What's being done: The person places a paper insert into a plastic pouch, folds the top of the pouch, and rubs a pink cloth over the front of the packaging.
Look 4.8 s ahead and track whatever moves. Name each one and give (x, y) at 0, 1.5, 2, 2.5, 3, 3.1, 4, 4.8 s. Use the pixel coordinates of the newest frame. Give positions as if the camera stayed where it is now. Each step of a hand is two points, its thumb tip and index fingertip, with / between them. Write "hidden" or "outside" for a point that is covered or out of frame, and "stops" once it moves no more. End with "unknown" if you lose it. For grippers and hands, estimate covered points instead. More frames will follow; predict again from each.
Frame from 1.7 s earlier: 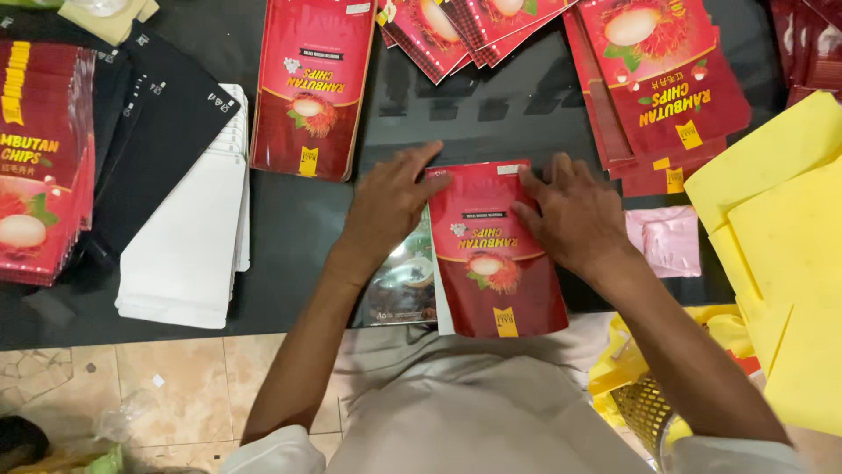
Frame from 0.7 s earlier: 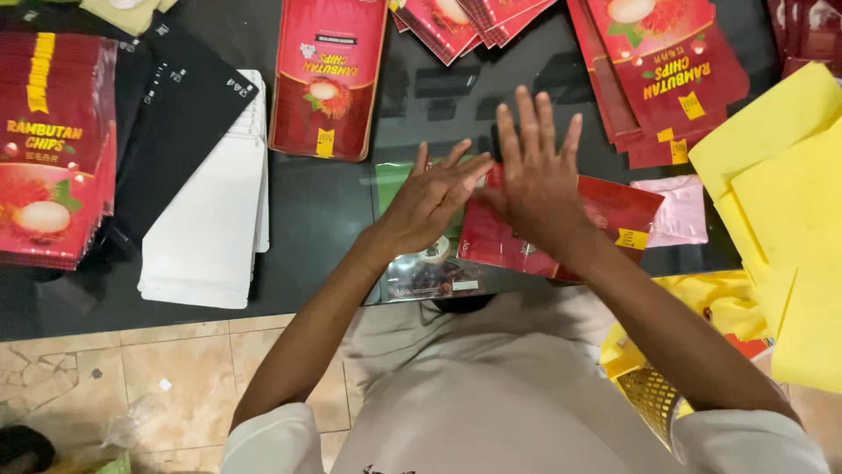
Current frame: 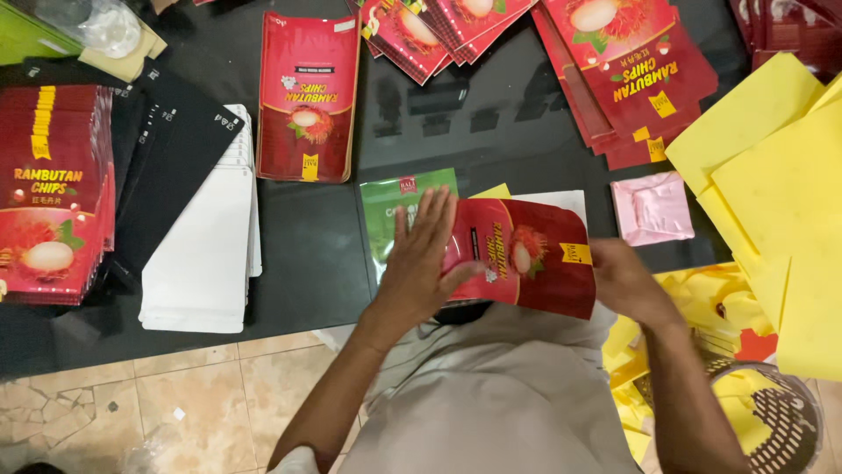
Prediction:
red-labelled rambutan chips pouch: (518, 253) (465, 221) (506, 203) (505, 192) (500, 203) stops
folded pink cloth: (653, 209) (650, 228) (526, 275) (505, 285) (480, 245) (493, 308) (506, 153) (468, 189)
left hand: (483, 277)/(452, 197) (450, 329)/(447, 265) (526, 308)/(530, 300) (515, 301)/(514, 305) (529, 318)/(542, 305) (524, 321)/(535, 312) (526, 291)/(530, 259) (472, 135)/(457, 173)
right hand: (569, 278)/(561, 254) (599, 285)/(627, 204) (513, 284)/(507, 252) (497, 305)/(494, 262) (488, 240)/(467, 223) (489, 304)/(470, 281) (504, 163)/(499, 139) (489, 192)/(467, 189)

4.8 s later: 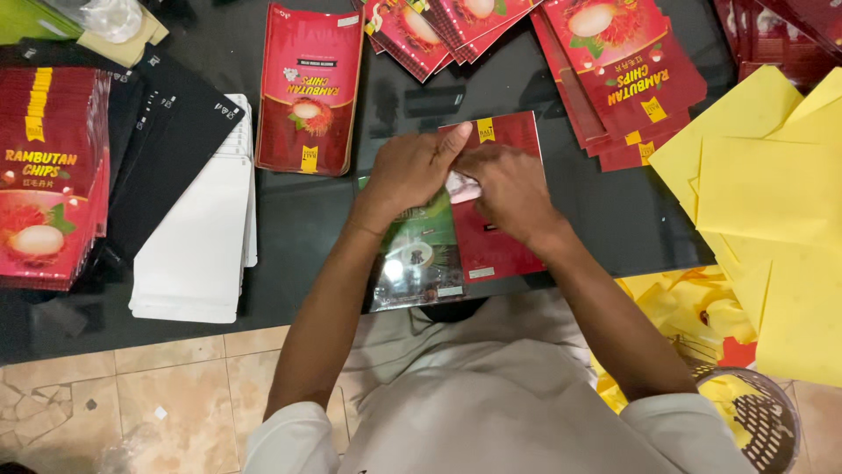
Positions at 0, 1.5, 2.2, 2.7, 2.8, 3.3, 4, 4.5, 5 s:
red-labelled rambutan chips pouch: (497, 198) (434, 240) (451, 236) (450, 248) (449, 266) outside outside outside hidden
folded pink cloth: (464, 184) (534, 221) (494, 289) (489, 155) (542, 191) (616, 217) (633, 207) stops
white plastic pouch: hidden hidden hidden hidden hidden (188, 226) (348, 289) (471, 207) (465, 217)
red label with large rambutan picture: (618, 59) (618, 59) (618, 59) (618, 59) (618, 59) (618, 59) (620, 54) (595, 53) (482, 309)
left hand: (471, 129)/(453, 169) (510, 257)/(487, 197) (451, 314)/(474, 284) (439, 310)/(469, 303) (447, 326)/(458, 322) outside (381, 329)/(375, 291) (499, 231)/(495, 203) (479, 263)/(500, 248)
right hand: (485, 188)/(464, 184) (528, 222)/(514, 219) (496, 289)/(478, 265) (514, 170)/(478, 134) (559, 201)/(531, 168) (582, 243)/(611, 195) (602, 119)/(619, 114) (629, 127)/(623, 126) (471, 299)/(487, 227)

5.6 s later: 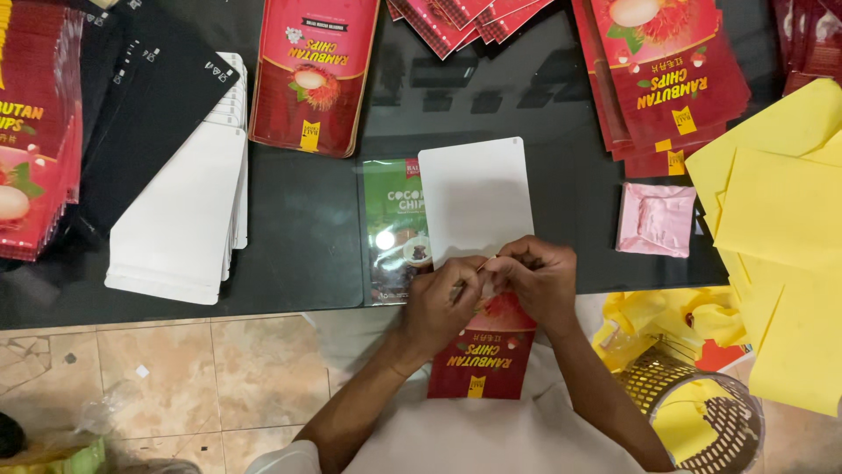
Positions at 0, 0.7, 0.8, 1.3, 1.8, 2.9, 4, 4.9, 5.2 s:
white plastic pouch: (476, 215) (476, 215) (476, 215) (476, 215) (476, 215) (479, 231) (527, 247) (486, 233) (488, 229)
red label with large rambutan picture: (487, 336) (575, 387) (550, 349) (491, 251) (474, 210) (479, 227) (527, 248) (487, 233) (489, 230)
yellow backing paper: hidden (577, 346) (626, 294) (527, 174) hidden hidden hidden (828, 192) (828, 192)
left hand: (485, 272)/(472, 288) (534, 352)/(529, 338) (489, 327)/(493, 314) (427, 205)/(432, 214) (417, 163)/(420, 181) (419, 166)/(400, 179) (439, 290)/(458, 191) (500, 244)/(476, 193) (484, 247)/(475, 194)
right hand: (488, 259)/(496, 260) (576, 346)/(556, 330) (567, 343)/(543, 319) (540, 201)/(543, 193) (517, 162)/(510, 148) (517, 163)/(513, 155) (593, 170)/(578, 185) (706, 268)/(764, 239) (476, 239)/(500, 185)

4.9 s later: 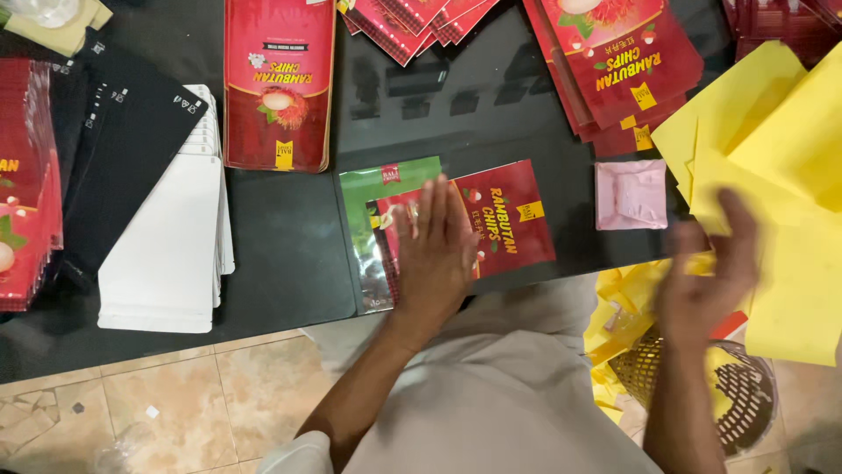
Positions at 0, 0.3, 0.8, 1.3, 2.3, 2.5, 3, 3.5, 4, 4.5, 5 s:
folded pink cloth: (630, 195) (630, 195) (627, 212) (493, 272) (464, 264) (459, 272) (414, 161) (483, 351) (507, 295) (510, 272) (476, 222)
white plastic pouch: (467, 224) (469, 221) (446, 210) (458, 192) (453, 188) (462, 188) (438, 197) (468, 198) (464, 199) (467, 229) (441, 216)
red label with large rambutan picture: (467, 224) (468, 221) (446, 210) (458, 192) (454, 188) (463, 188) (443, 194) (469, 197) (464, 199) (466, 228) (441, 217)
left hand: (483, 234)/(454, 187) (468, 239)/(452, 188) (426, 285)/(423, 258) (509, 301)/(509, 290) (505, 288)/(511, 278) (512, 294)/(509, 296) (375, 168)/(397, 143) (443, 210)/(419, 157) (431, 184)/(432, 144) (483, 263)/(473, 226) (482, 256)/(426, 185)
right hand: (686, 234)/(734, 198) (459, 232)/(476, 176) (581, 276)/(615, 188) (477, 279)/(480, 241) (462, 248)/(458, 236) (447, 267)/(445, 242) (440, 167)/(409, 156) (480, 345)/(474, 336) (513, 282)/(500, 278) (506, 282)/(498, 256) (473, 215)/(460, 204)

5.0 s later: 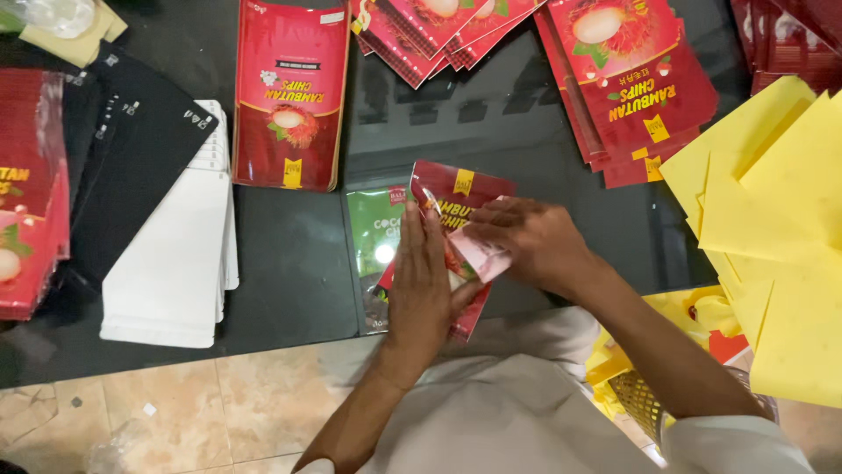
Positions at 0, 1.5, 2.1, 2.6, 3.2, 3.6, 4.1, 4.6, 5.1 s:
folded pink cloth: (482, 250) (528, 327) (535, 235) (564, 277) (627, 226) (640, 236) stops
white plastic pouch: (447, 248) (448, 249) (435, 247) (440, 244) (431, 227) (449, 252) (477, 263) stops
red label with small rambutan picture: (291, 92) (291, 92) (291, 92) (291, 92) (291, 92) (291, 92) (284, 103) (514, 256) (504, 353)
left hand: (488, 287)/(433, 216) (458, 330)/(464, 317) (515, 261)/(486, 192) (515, 257)/(490, 201) (513, 297)/(521, 294) (409, 222)/(397, 211) (328, 183)/(321, 188) (493, 281)/(488, 260) (497, 295)/(516, 301)
right hand: (480, 246)/(467, 236) (537, 333)/(510, 320) (537, 240)/(509, 224) (581, 285)/(538, 270) (583, 233)/(581, 197) (467, 269)/(462, 230) (467, 270)/(469, 228) (543, 259)/(553, 214) (503, 284)/(512, 250)

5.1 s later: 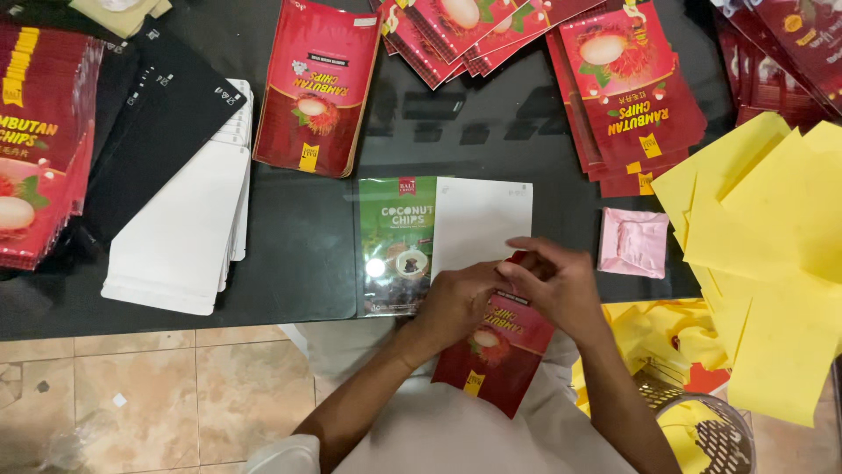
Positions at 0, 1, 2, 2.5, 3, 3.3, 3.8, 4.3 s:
white plastic pouch: (480, 237) (480, 237) (480, 237) (480, 237) (480, 237) (480, 237) (527, 264) (524, 268)
red label with small rambutan picture: (500, 336) (552, 369) (481, 262) (484, 258) (484, 262) (485, 267) (529, 264) (526, 266)
left hand: (497, 280)/(515, 288) (535, 344)/(535, 329) (439, 187)/(429, 209) (435, 186)/(433, 208) (434, 188)/(434, 209) (438, 190)/(425, 213) (443, 300)/(448, 280) (440, 296)/(446, 283)
right hand: (503, 271)/(514, 240) (571, 326)/(552, 309) (524, 202)/(537, 178) (521, 197)/(522, 187) (520, 199)/(520, 190) (521, 197)/(521, 189) (466, 256)/(460, 204) (456, 177)/(486, 139)

